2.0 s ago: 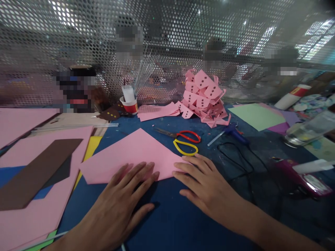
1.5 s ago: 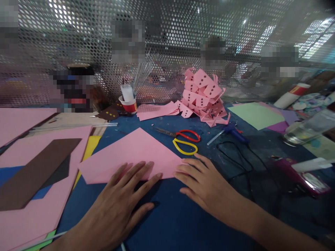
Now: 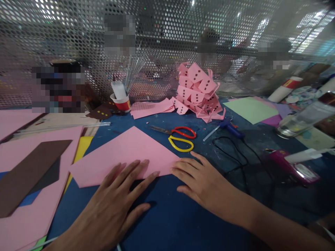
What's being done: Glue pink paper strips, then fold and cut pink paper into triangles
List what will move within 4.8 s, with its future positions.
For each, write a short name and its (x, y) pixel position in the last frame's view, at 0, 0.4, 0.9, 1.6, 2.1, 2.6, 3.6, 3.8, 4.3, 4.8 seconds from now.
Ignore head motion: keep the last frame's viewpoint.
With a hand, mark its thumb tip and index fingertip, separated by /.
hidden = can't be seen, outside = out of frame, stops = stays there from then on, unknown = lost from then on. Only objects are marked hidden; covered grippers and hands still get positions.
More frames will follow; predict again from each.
left hand: (150, 203)/(158, 175) (150, 203)/(159, 175) (150, 203)/(159, 174) (149, 204)/(157, 175) (149, 204)/(159, 178) (149, 205)/(159, 178) (148, 202)/(160, 179) (148, 202)/(159, 178) (154, 184)/(161, 176) (155, 174)/(157, 176)
right hand: (178, 189)/(170, 173) (198, 159)/(186, 154) (187, 173)/(178, 171) (169, 196)/(159, 177) (168, 195)/(161, 177) (178, 188)/(174, 178) (201, 169)/(204, 175) (196, 167)/(196, 171) (179, 181)/(170, 178) (181, 181)/(169, 175)

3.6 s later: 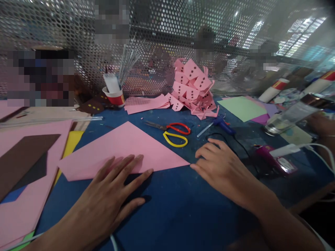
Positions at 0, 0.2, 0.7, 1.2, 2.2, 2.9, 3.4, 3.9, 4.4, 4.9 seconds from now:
left hand: (142, 195)/(154, 173) (141, 195)/(153, 173) (148, 178)/(155, 170) (150, 169)/(151, 170) (134, 172)/(141, 171) (110, 179)/(117, 179) (119, 174)/(120, 173) (125, 172)/(123, 158) (119, 174)/(123, 158) (112, 175)/(118, 158)
right hand: (194, 163)/(197, 169) (189, 161)/(189, 165) (173, 174)/(164, 172) stops

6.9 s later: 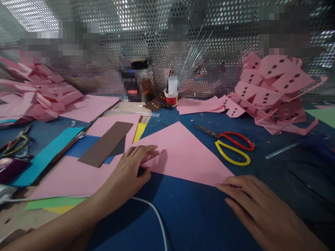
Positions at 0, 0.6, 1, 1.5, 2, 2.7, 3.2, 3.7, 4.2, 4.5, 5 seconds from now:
left hand: (146, 167)/(158, 148) (139, 166)/(156, 148) (135, 166)/(156, 152) (138, 165)/(160, 157) (156, 177)/(174, 175) (168, 190)/(179, 180) (167, 190)/(179, 179) (166, 191)/(180, 179) (166, 191)/(180, 176) (166, 192)/(178, 176) (165, 191)/(177, 176)
right hand: (233, 201)/(216, 186) (233, 201)/(216, 187) (231, 201)/(216, 187) (233, 201)/(215, 187) (229, 198)/(216, 185) (186, 192)/(180, 181) (192, 193)/(189, 187) (205, 193)/(199, 188) (224, 198)/(217, 191) (231, 199)/(225, 194) (234, 195)/(231, 196)

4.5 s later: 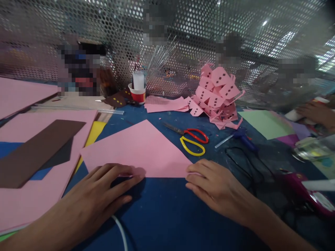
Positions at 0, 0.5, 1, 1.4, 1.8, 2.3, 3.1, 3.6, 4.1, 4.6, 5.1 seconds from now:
large pink paper sheet with a slanted edge: (141, 151) (141, 151) (141, 151) (142, 153) (142, 154) (143, 154) (142, 154) (142, 155) (139, 155) (132, 146) (135, 147)
left hand: (130, 196)/(143, 176) (128, 195)/(142, 176) (122, 189)/(128, 182) (115, 186)/(118, 185) (109, 187)/(112, 186) unknown
right hand: (190, 185)/(186, 183) (192, 182)/(190, 183) (193, 181)/(190, 182) (194, 180)/(192, 184) (196, 179)/(191, 182) (196, 179)/(191, 182) (194, 180)/(190, 182) (193, 181)/(189, 181) (193, 179)/(190, 181) (196, 167)/(192, 157) (197, 162)/(193, 154)

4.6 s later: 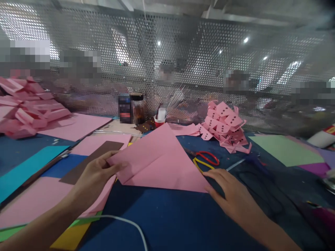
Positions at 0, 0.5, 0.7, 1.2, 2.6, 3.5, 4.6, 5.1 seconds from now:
large pink paper sheet with a slanted edge: (158, 162) (161, 162) (163, 161) (166, 175) (171, 172) (196, 177) (173, 197) (176, 196)
left hand: (129, 164)/(130, 153) (132, 166)/(131, 155) (134, 169)/(133, 158) (140, 187)/(145, 168) unknown
right hand: (209, 185)/(204, 175) (210, 180)/(205, 173) (216, 172)/(213, 166) (230, 161)/(228, 154) (232, 166)/(227, 169) (251, 162)/(233, 154) (207, 189)/(202, 189) (211, 182)/(201, 182)

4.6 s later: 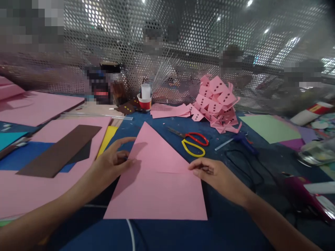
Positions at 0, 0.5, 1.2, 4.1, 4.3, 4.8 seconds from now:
large pink paper sheet with a slanted edge: (157, 181) (161, 179) (163, 172) (156, 160) stops
left hand: (139, 158)/(135, 142) (130, 167)/(137, 166) (124, 172)/(139, 169) (124, 174)/(127, 167) (125, 171)/(121, 168) (126, 166)/(120, 163)
right hand: (194, 170)/(188, 171) (198, 164)/(188, 164) (198, 170)/(188, 165) (192, 172)/(192, 174) stops

